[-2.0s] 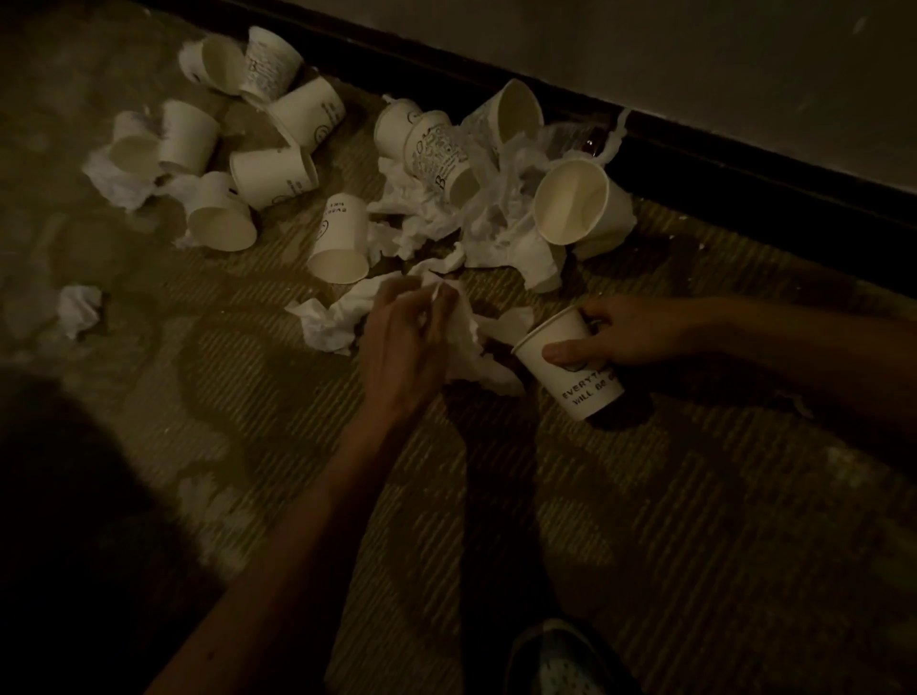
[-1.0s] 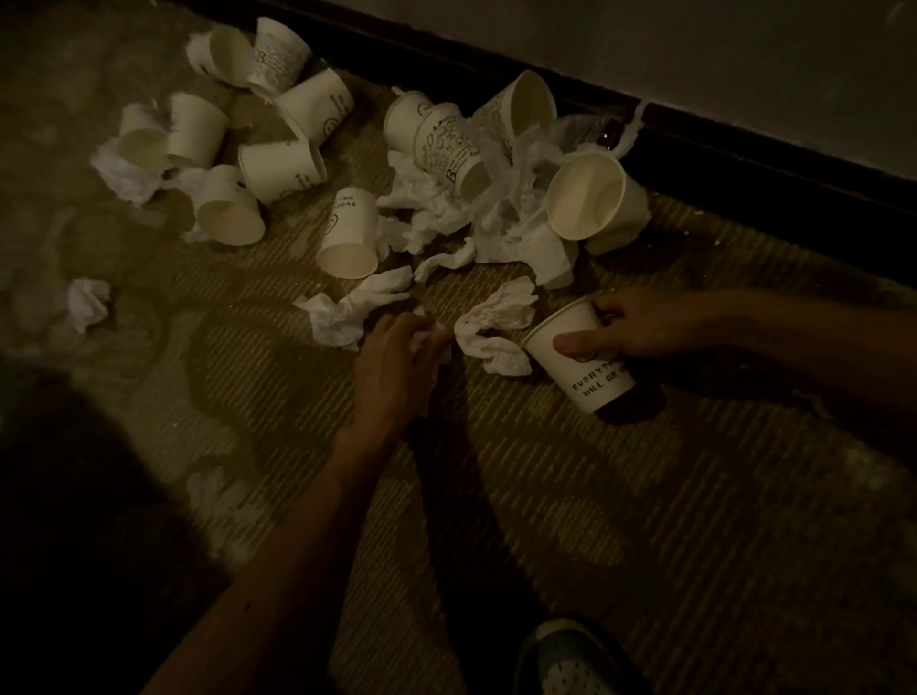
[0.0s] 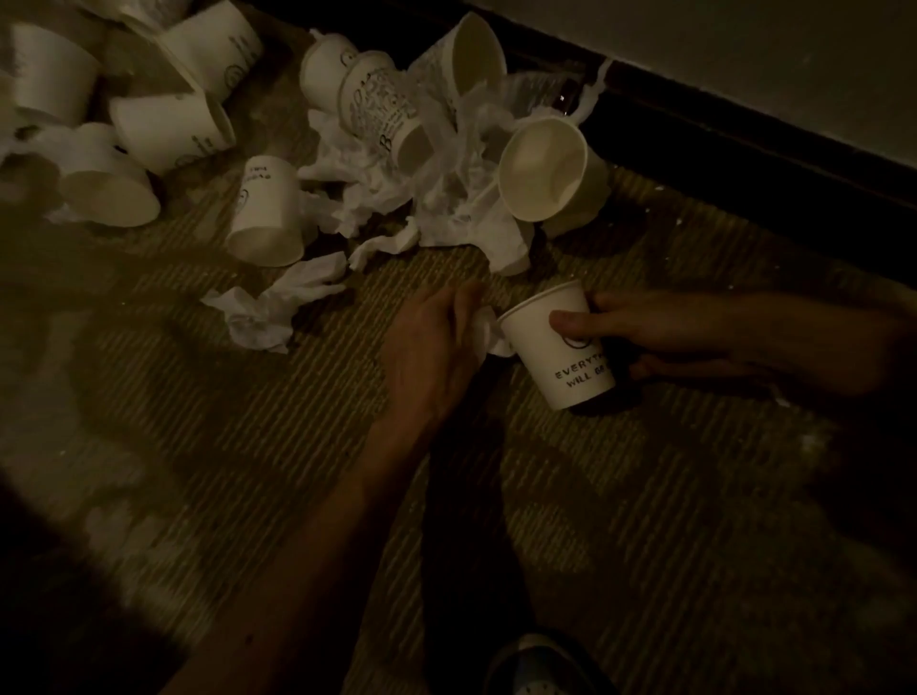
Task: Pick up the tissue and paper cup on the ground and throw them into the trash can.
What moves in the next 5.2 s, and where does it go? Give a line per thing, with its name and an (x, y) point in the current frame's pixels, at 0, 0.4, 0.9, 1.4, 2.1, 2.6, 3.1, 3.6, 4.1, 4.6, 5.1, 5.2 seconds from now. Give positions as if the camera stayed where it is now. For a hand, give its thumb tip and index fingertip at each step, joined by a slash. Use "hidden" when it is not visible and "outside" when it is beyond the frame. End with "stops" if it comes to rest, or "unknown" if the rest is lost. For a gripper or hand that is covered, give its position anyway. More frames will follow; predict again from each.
white paper cup with slogan: (557, 345) (681, 311) hidden hidden hidden hidden hidden hidden hidden hidden hidden hidden
crumpled white tissue bunch: (489, 334) (627, 271) hidden hidden hidden hidden hidden hidden hidden hidden hidden hidden
long crumpled white tissue: (272, 304) (272, 304) (272, 304) (272, 304) (272, 304) (272, 304) (272, 304) (272, 304) (287, 292) (295, 376) (415, 354) (414, 327)
left hand: (477, 288)/(478, 313) (596, 234)/(621, 254) unknown
right hand: (554, 328)/(536, 325) (693, 284)/(646, 290) unknown

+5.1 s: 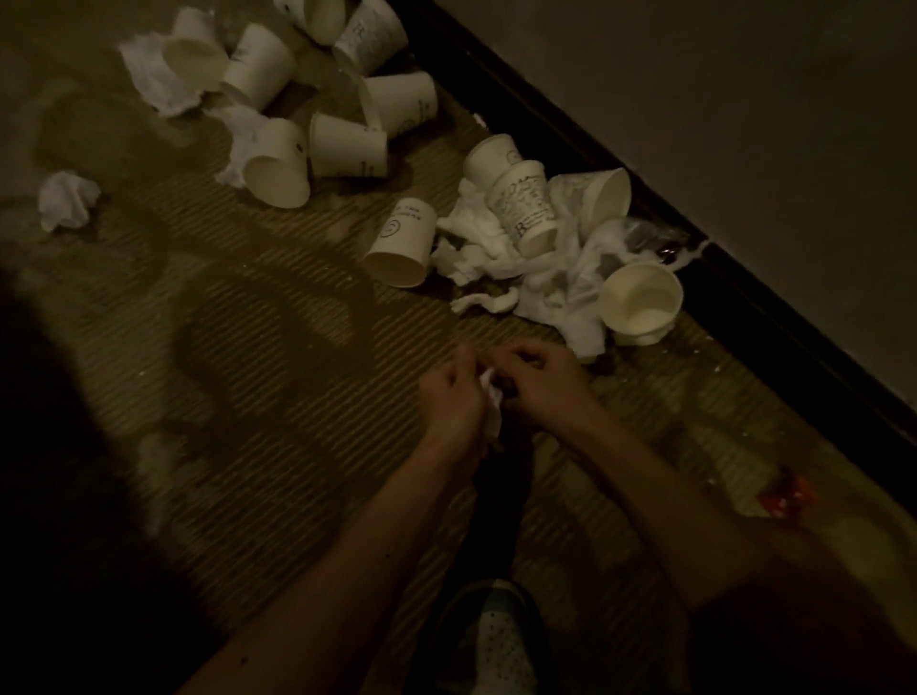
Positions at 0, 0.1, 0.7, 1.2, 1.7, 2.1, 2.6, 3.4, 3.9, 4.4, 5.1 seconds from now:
long crumpled white tissue: (490, 400) (496, 378) (485, 369) (466, 362) (443, 365) (412, 375) (434, 371) (471, 364) (492, 349) (466, 331) (506, 310)
small twisted tissue strip: (484, 302) (484, 302) (484, 302) (484, 302) (484, 302) (471, 300) (482, 335) hidden hidden hidden hidden
small folded white tissue: hidden hidden hidden hidden (647, 323) (647, 323) (647, 323) (661, 313) (528, 341) hidden hidden
clear plastic wrapper: (652, 239) (652, 239) (652, 239) (652, 239) (652, 239) (652, 239) (652, 239) (652, 239) (652, 239) (652, 239) (647, 275)
left hand: (463, 344)/(499, 378) (468, 342)/(500, 376) (457, 328)/(491, 344) (475, 316)/(501, 354) (459, 324)/(472, 359) (411, 323)/(419, 363) (443, 298)/(461, 305) (478, 319)/(490, 375) (512, 306)/(526, 326) (484, 312)/(493, 323) (542, 271)/(543, 286)
right hand: (493, 352)/(483, 360) (543, 338)/(540, 341) (544, 315)/(530, 361) (535, 310)/(468, 360) (503, 318)/(433, 370) (463, 306)/(461, 297) (518, 283)/(485, 337) (650, 279)/(617, 306) (610, 280)/(523, 318) (639, 282)/(619, 295) (694, 254)/(634, 295)

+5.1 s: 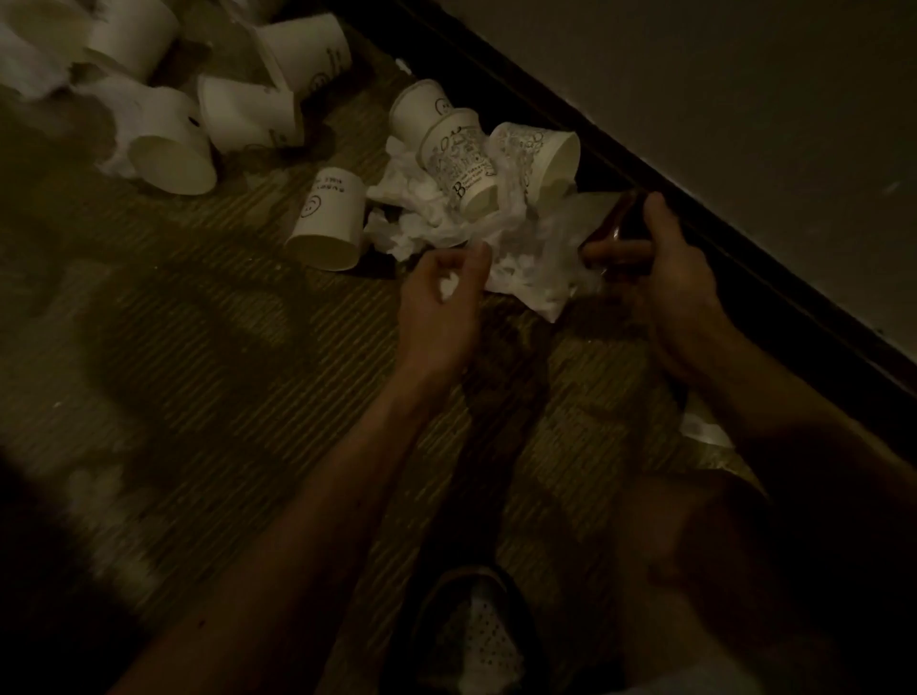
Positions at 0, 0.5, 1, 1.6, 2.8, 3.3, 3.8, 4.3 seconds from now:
white paper cup with cartoon drawing: (705, 423) (705, 423) (705, 423) (773, 417) hidden outside hidden hidden
clear plastic wrapper: (599, 226) (663, 291) (601, 307) (694, 390) hidden outside hidden hidden
left hand: (481, 237)/(485, 253) (733, 300)/(703, 282) (645, 280)/(619, 336) (723, 367)/(733, 366) unknown
right hand: (646, 198)/(586, 251) (760, 227)/(625, 312) (789, 334)/(756, 360) (778, 423)/(757, 405) unknown

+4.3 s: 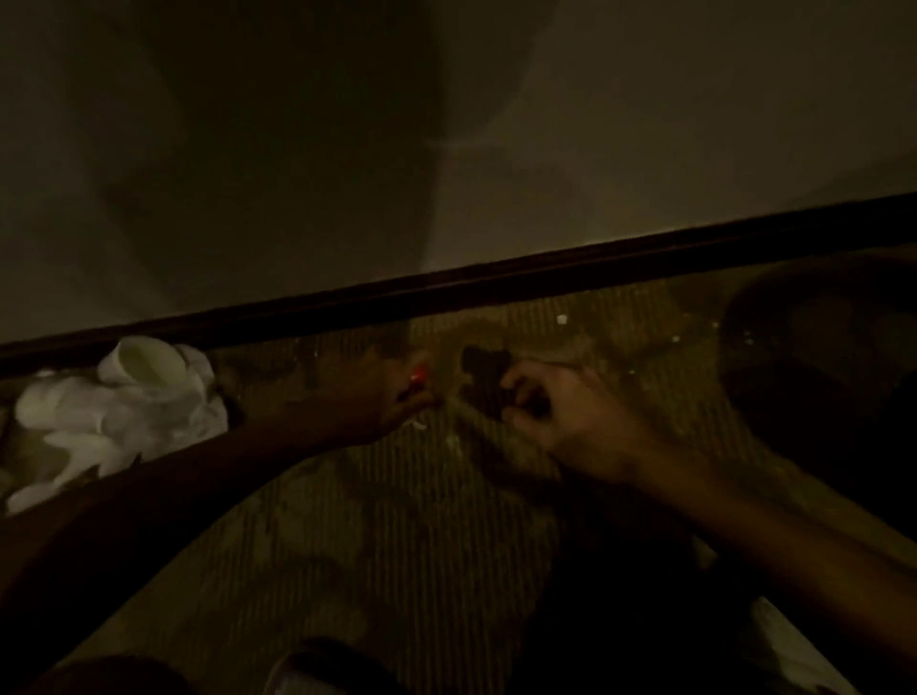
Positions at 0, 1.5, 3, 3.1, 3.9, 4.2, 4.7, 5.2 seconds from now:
small red wrapper: (417, 380) hidden (289, 419) (289, 413) hidden hidden hidden hidden
large white tissue sheet: (165, 416) (165, 416) (170, 418) (167, 411) (136, 477) (135, 470) (144, 468) (208, 457)
left hand: (437, 393)/(434, 372) (190, 447)/(182, 432) (226, 437)/(222, 425) (218, 430)/(220, 424) (150, 467)/(160, 466) (124, 469)/(104, 459) (150, 465)/(162, 461) (143, 458)/(138, 440)
right hand: (499, 413)/(495, 387) (184, 397)/(189, 424) (254, 421)/(247, 423) (256, 412)/(247, 416) (137, 429)/(125, 461) (143, 433)/(142, 467) (137, 446)/(117, 471) (198, 422)/(193, 438)

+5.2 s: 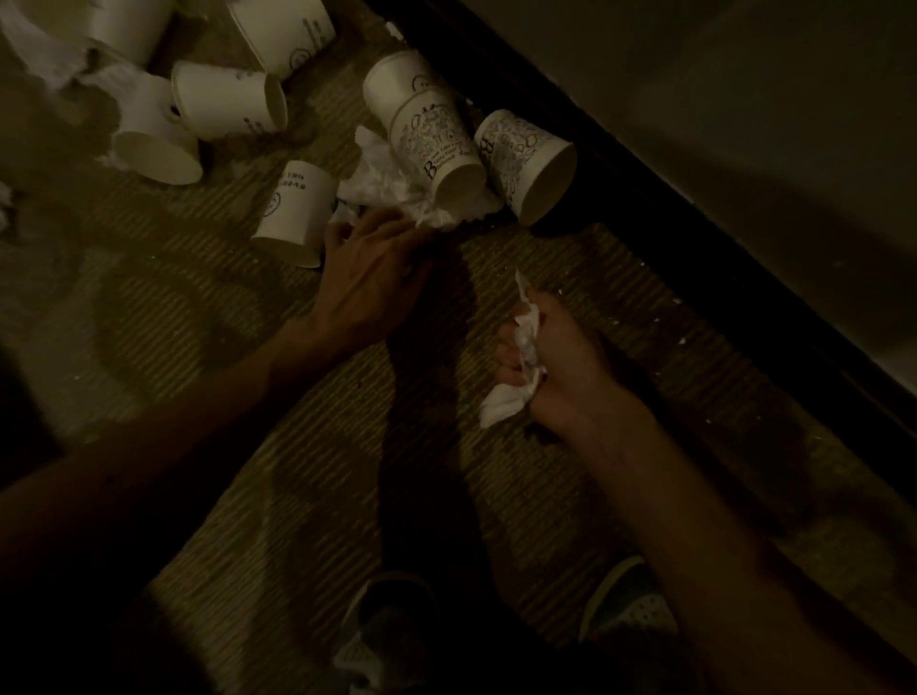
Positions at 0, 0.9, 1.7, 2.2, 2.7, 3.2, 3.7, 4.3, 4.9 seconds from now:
large white tissue sheet: (519, 361) (453, 430) (471, 354) (475, 325) (486, 320) (477, 308) (568, 225) hidden hidden
small crumpled tissue scrap: (343, 243) (343, 243) (390, 307) hidden hidden hidden hidden hidden hidden
white smiley paper cup: (400, 85) (400, 85) (400, 85) (400, 85) (384, 77) (368, 68) (484, 138) hidden hidden
doodle-patterned paper cup: (437, 150) (437, 150) (437, 150) (437, 150) (420, 163) (403, 175) (366, 155) stops
left hand: (430, 257)/(434, 226) (455, 326)/(462, 327) (364, 245)/(406, 284) (446, 269)/(471, 301) unknown
right hand: (520, 292)/(514, 316) (453, 284)/(393, 318) (478, 275)/(467, 285) (464, 261)/(457, 269) (481, 251)/(486, 276) (480, 222)/(463, 235) (632, 123)/(532, 138) unknown

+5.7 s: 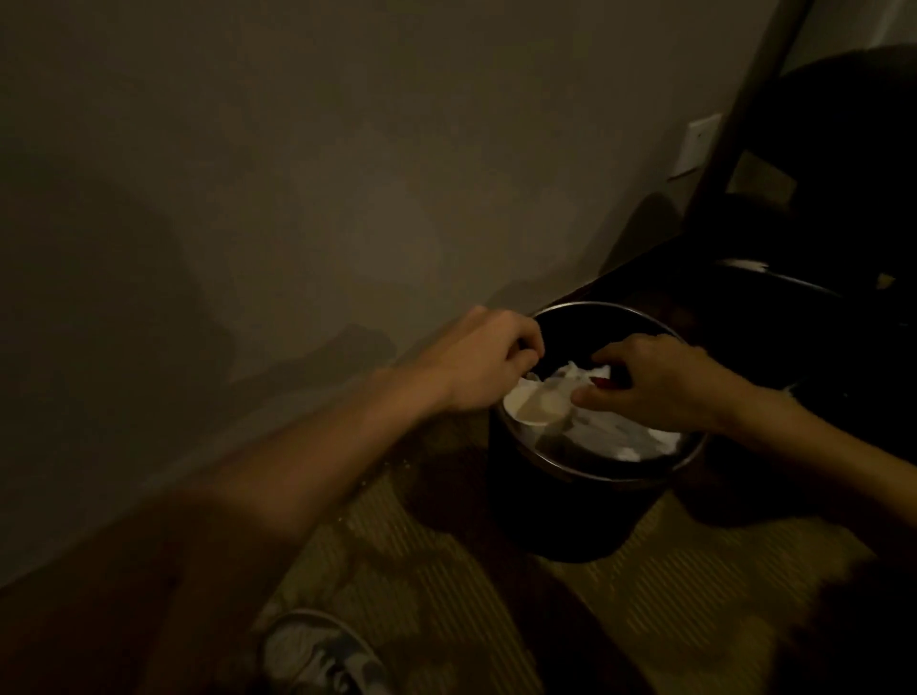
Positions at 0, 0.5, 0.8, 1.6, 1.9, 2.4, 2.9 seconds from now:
left hand: (540, 350)/(546, 356) outside outside outside outside outside outside
right hand: (566, 392)/(586, 362) outside outside outside outside outside outside

